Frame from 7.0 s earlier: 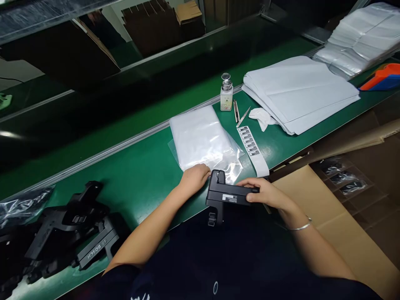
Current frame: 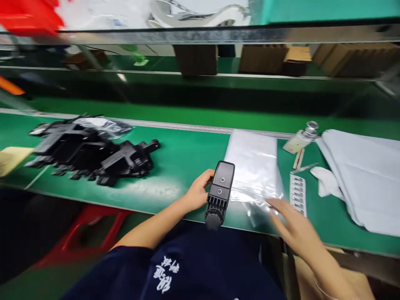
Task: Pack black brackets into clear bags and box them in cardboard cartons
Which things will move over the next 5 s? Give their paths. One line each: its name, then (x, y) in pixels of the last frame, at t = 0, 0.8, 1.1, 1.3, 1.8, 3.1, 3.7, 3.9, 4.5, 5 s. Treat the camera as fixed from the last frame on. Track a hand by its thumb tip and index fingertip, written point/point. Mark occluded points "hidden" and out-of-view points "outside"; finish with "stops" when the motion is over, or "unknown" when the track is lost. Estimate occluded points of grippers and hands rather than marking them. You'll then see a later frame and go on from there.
black bracket: (219, 192) (234, 181) (226, 185) (225, 185) (223, 187) (223, 187) (228, 194) (226, 185) (225, 181) (223, 180)
left hand: (219, 191)/(220, 180) (226, 184)/(228, 168) (213, 181)/(216, 172) (212, 183)/(214, 171) (212, 181)/(216, 172) (209, 187)/(210, 172) (215, 207)/(213, 183) (211, 188)/(210, 171) (207, 174)/(211, 169) (207, 170)/(212, 168)

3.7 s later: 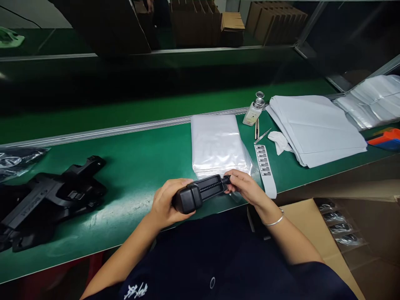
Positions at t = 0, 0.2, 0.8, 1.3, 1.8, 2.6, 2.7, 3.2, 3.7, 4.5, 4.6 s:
black bracket: (200, 192) (195, 184) (192, 181) (196, 178) (200, 175) (196, 172) (196, 173) (196, 174) (188, 169) (206, 182) (203, 185)
left hand: (194, 206)/(185, 183) (183, 189)/(178, 171) (173, 177)/(179, 167) (172, 172)/(180, 165) (175, 169)/(185, 165) (172, 168)/(180, 163) (172, 168)/(181, 164) (171, 168)/(180, 164) (161, 160)/(180, 163) (196, 181)/(193, 158) (192, 172)/(192, 161)
right hand: (229, 177)/(224, 179) (227, 180)/(224, 173) (221, 179)/(218, 180) (220, 175)/(218, 169) (223, 168)/(223, 170) (219, 169)/(219, 164) (221, 167)/(220, 165) (221, 165)/(219, 168) (187, 200)/(189, 197) unknown

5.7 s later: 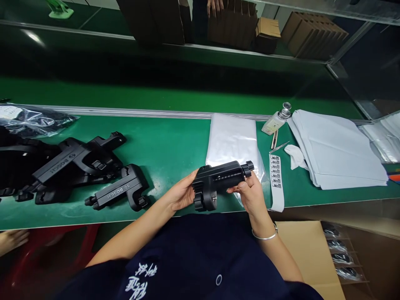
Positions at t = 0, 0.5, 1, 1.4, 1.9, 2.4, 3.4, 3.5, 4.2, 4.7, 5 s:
black bracket: (216, 181) (204, 185) (199, 176) (195, 168) (195, 168) (195, 168) (190, 182) stops
strip of labels: (276, 181) (276, 181) (274, 180) (280, 193) (271, 191) (272, 184) (277, 178) stops
small label sticker: hidden hidden hidden hidden (282, 200) (290, 190) (195, 182) stops
left hand: (199, 171)/(207, 170) (198, 161)/(211, 164) unknown
right hand: (237, 183)/(236, 170) (211, 203)/(215, 179) (277, 195)/(285, 200) (285, 207)/(287, 203) (288, 203)/(283, 201) (301, 191)/(295, 193) (199, 175)/(203, 180) stops

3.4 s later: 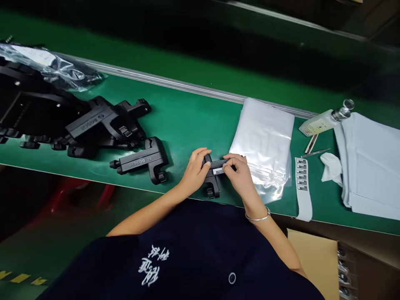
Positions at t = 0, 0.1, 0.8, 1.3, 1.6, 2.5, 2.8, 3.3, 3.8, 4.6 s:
black bracket: (214, 170) (212, 170) (211, 170) (212, 170) (212, 170) (214, 169) (215, 170) (212, 170) (271, 197) (300, 206)
small label sticker: (218, 171) (218, 170) (217, 171) (216, 170) (217, 171) (220, 170) (219, 170) (218, 170) (264, 204) (294, 213)
left hand: (207, 162)/(211, 152) (208, 162)/(211, 152) (207, 162)/(211, 152) (208, 162)/(211, 152) (207, 164)/(210, 152) (211, 185)/(221, 175) (218, 189)/(228, 175) (191, 169)/(193, 155) (274, 180)/(271, 165) (260, 150)/(254, 152)
right hand: (223, 165)/(227, 171) (223, 164)/(227, 171) (222, 164)/(225, 170) (222, 165)/(225, 171) (222, 165)/(226, 171) (232, 160)/(232, 164) (231, 161)/(230, 166) (221, 176)/(219, 160) (279, 214)/(270, 191) (309, 232)/(294, 213)

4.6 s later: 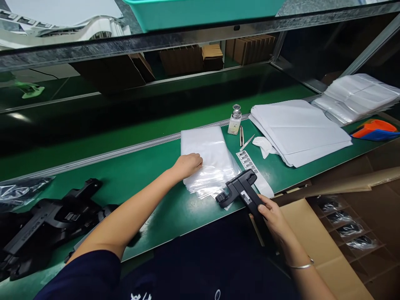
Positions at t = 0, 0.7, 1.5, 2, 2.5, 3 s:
black bracket: (242, 189) (209, 189) (219, 170) (201, 200) (200, 177) (187, 179)
small label sticker: (246, 197) (212, 194) (218, 172) (204, 201) hidden hidden
clear plastic bag: (206, 158) (206, 157) (192, 158) (181, 166) (173, 170) (193, 181)
left hand: (199, 164)/(199, 168) (197, 166)/(198, 169) (198, 169)/(200, 170) (190, 177)/(189, 182) (196, 189)/(202, 184) (228, 226)/(241, 220)
right hand: (257, 205)/(249, 197) (224, 197)/(218, 194) (223, 175)/(223, 179) (217, 196)/(218, 202) (207, 182)/(205, 184) (198, 193)/(195, 173)

